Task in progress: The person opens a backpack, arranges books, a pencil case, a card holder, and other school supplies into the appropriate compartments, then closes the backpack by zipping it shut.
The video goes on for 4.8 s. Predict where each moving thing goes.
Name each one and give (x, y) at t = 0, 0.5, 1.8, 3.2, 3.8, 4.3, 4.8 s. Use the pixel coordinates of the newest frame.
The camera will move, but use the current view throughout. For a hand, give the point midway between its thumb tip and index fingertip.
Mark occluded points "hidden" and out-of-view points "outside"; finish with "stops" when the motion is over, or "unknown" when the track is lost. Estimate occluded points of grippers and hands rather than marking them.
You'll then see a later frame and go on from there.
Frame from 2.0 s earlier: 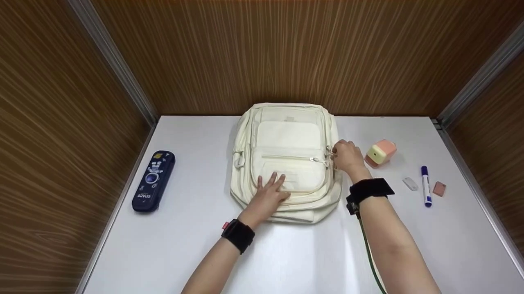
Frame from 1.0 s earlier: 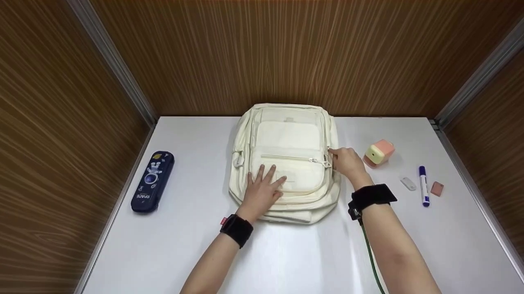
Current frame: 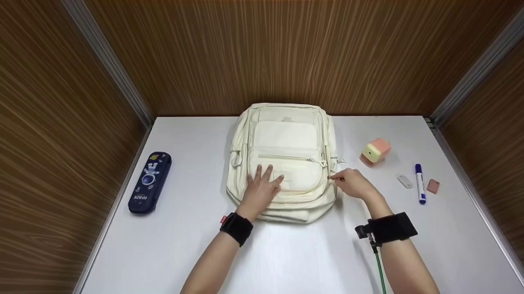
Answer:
right hand: (337, 176) (341, 166) (325, 197) (298, 204) (293, 205) (299, 195) (299, 195)

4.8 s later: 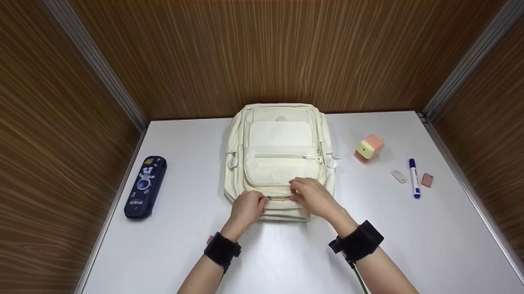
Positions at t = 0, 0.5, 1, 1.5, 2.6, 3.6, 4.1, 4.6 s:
left hand: (272, 199) (258, 195) (257, 195) (249, 192) (240, 161) (241, 151) (266, 168) (273, 185)

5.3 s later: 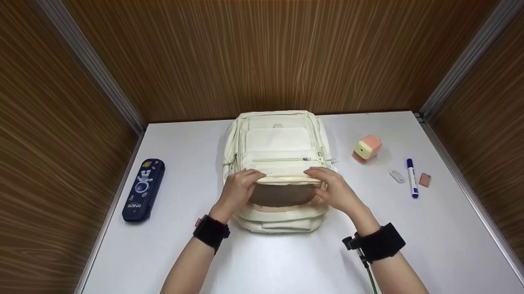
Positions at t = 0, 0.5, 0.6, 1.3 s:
left hand: (264, 175) (256, 156) (257, 154) unknown
right hand: (312, 179) (319, 160) (319, 156) unknown

